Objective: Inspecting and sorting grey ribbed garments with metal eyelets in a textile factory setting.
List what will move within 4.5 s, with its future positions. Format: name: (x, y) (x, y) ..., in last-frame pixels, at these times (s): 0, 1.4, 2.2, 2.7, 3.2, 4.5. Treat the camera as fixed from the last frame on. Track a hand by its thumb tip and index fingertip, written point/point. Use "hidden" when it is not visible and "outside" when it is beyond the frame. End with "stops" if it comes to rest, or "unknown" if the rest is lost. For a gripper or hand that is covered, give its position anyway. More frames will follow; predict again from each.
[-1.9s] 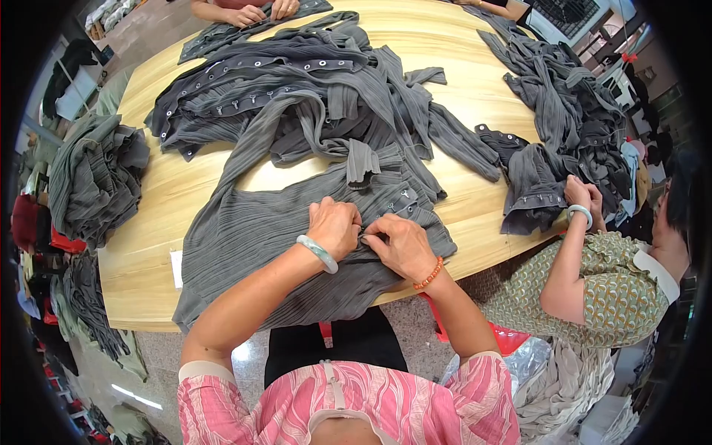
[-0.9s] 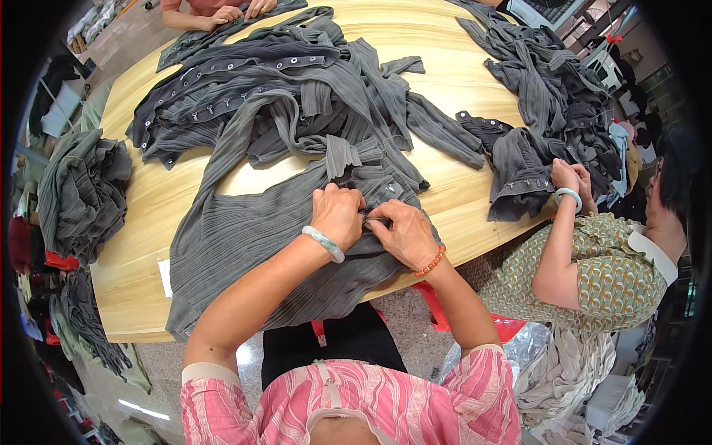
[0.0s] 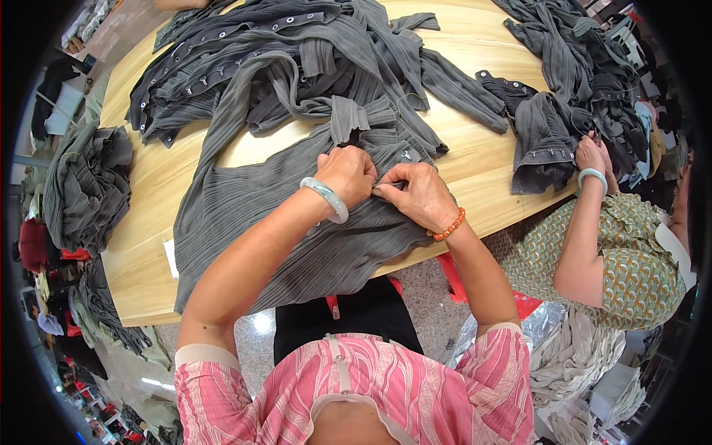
grey ribbed garment with eyelets: (287, 214) (297, 207) (299, 203) (299, 204) (314, 185) (288, 224)
left hand: (366, 182)/(368, 184) (383, 176)/(385, 173) (383, 173)/(386, 169) (381, 176)/(407, 159) (378, 175)/(402, 162) (262, 290)/(230, 253)
right hand: (380, 189)/(387, 186) (400, 178)/(407, 174) (409, 184)/(420, 190) (418, 165)/(422, 163) (406, 167)/(416, 166) (358, 190)/(349, 164)

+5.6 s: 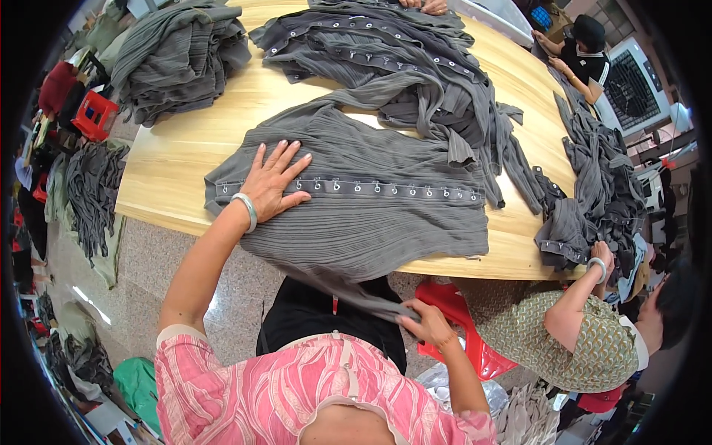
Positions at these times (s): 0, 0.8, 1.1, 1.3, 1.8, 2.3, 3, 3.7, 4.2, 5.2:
grey ribbed garment with eyelets: (350, 195) (328, 194) (319, 185) (315, 180) (330, 180) (375, 187) (376, 185) (368, 182) (370, 183) (383, 184)
left hand: (308, 197)/(309, 157) (324, 279)/(340, 249) (310, 228)/(321, 221) (338, 276)/(336, 231) (308, 213)/(313, 205) (284, 197)/(285, 194) (281, 198)/(282, 193) (285, 202)/(285, 197) (283, 206)/(281, 199) (285, 162)/(292, 153)
right hand: (401, 321)/(404, 302) (462, 246)/(447, 226) (474, 185)/(459, 172) (466, 162)/(455, 154) (456, 203)/(452, 172) (487, 233)/(484, 220) (561, 230)/(552, 222) (573, 224)/(575, 219) (445, 135)/(457, 127) (562, 162)/(554, 149)

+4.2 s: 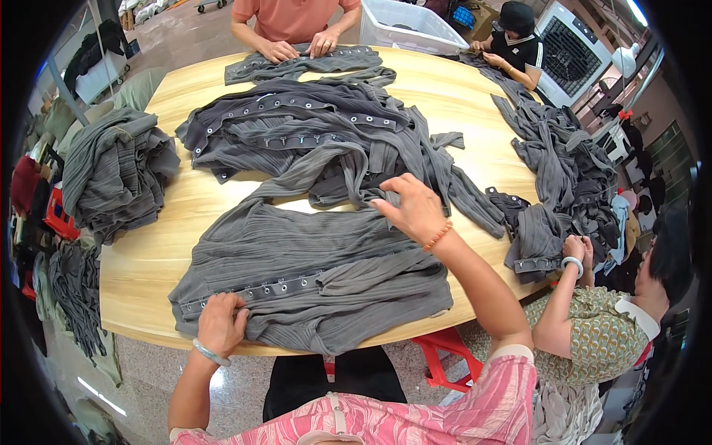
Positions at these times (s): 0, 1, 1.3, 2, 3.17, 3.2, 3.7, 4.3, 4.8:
grey ribbed garment with eyelets: (315, 276) (323, 279) (319, 280) (297, 287) (365, 256) (383, 256) (386, 269) (346, 290) (289, 307)
left hand: (243, 312)/(240, 307) (232, 273)/(235, 265) (237, 276)/(240, 271) (202, 312)/(177, 292) (345, 307)/(333, 262) (358, 310)/(348, 265) (355, 356)/(324, 319) (292, 347)/(284, 331) (285, 338)/(280, 318)
right hand: (377, 204)/(389, 188) (510, 185)/(498, 175) (512, 197)/(501, 186) (347, 235)/(332, 196) (410, 224)/(418, 203) (436, 223)/(443, 202) (398, 232)/(404, 201) (331, 264)/(351, 225) (289, 295)/(283, 272)

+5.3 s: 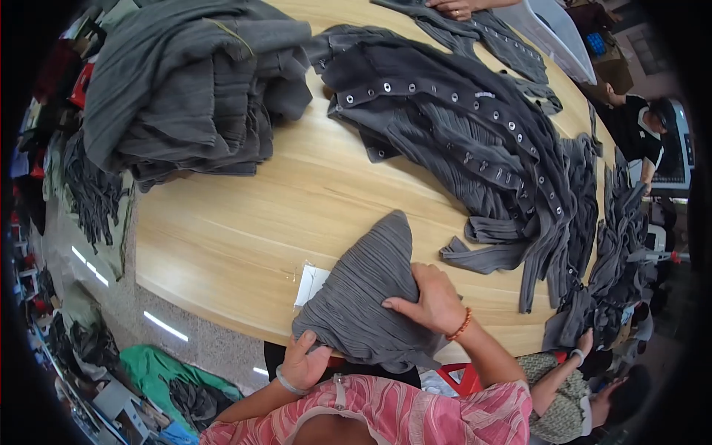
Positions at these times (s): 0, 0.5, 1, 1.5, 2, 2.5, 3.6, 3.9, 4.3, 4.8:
grey ribbed garment with eyelets: (365, 298) (365, 299) (127, 24) (139, 63) (116, 72) (176, 95) outside outside outside outside
stack of folded grey garments: (198, 91) (198, 91) (198, 91) (198, 91) (198, 91) (207, 120) (303, 17) (294, 4) outside outside
left hand: (316, 333)/(323, 308) (337, 311)/(338, 285) (104, 107)/(122, 75) (121, 128)/(132, 112) (104, 156)/(96, 143) (159, 127)/(191, 110) (295, 60)/(295, 84) (313, 51)/(309, 71) (184, 258)/(159, 250) (179, 241)/(161, 239)
right hand: (390, 302)/(411, 273) (379, 299)/(377, 274) outside (146, 40)/(167, 12) (125, 35)/outside (136, 99)/(134, 56) outside outside (241, 173)/(223, 156) (222, 210)/(208, 191)

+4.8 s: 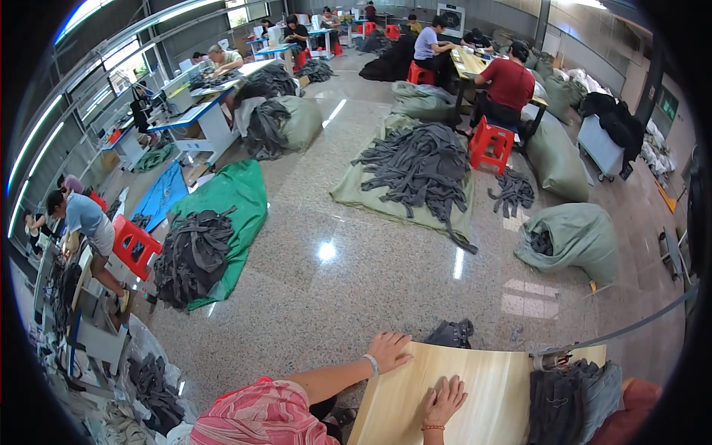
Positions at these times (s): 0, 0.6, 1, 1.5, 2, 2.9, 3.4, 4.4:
grey ribbed garment with eyelets: (444, 337) (444, 337) (444, 337) (444, 337) (444, 337) (444, 337) (443, 317) (370, 263)
left hand: (409, 357)/(409, 337) (407, 363)/(411, 337) (391, 389)/(417, 359) (380, 369)/(406, 357) (373, 352)/(389, 357) (380, 302)/(385, 301) (380, 292)/(372, 300) (372, 292)/(365, 300)
right hand: (432, 392)/(445, 380) (444, 381)/(453, 371) (448, 380)/(459, 376) (440, 378)/(452, 371) (427, 385)/(443, 378) (435, 344)/(462, 343) (428, 325)/(437, 327) (438, 326)/(459, 327)

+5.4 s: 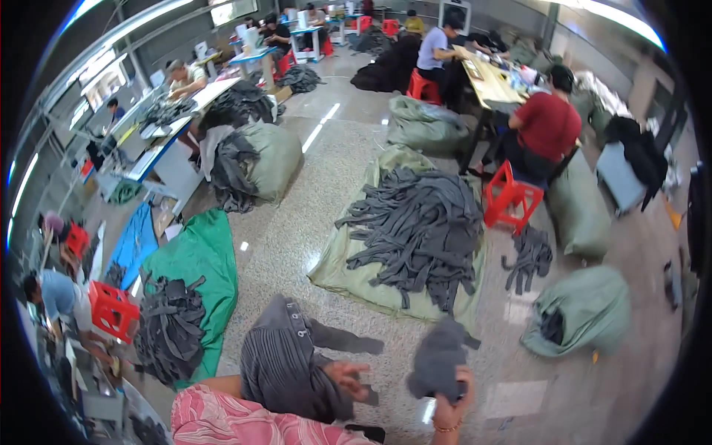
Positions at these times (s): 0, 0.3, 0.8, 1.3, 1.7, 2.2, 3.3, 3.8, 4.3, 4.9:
grey ribbed garment with eyelets: (287, 362) (263, 332) (214, 228) (231, 142) (254, 108) (262, 75) (287, 54) hidden hidden hidden
grey ribbed garment with eyelets: (439, 358) (285, 259) (260, 185) (291, 88) (297, 72) (295, 57) (317, 46) (321, 50) (327, 40) (324, 36)
left hand: (349, 362)/(369, 374) (281, 293)/(309, 299) (236, 202)/(259, 200) (246, 113)/(265, 114) (280, 86)/(292, 89) (281, 60)/(287, 62) (295, 48)/(298, 50) unknown
right hand: (434, 391)/(447, 382) (323, 336)/(289, 313) (308, 178)/(301, 172) (304, 67)/(302, 65) (301, 56)/(302, 53) (314, 48)/(314, 43) (341, 43)/(341, 44) (350, 40)/(349, 41) (350, 34)/(348, 35) (343, 28)/(340, 30)

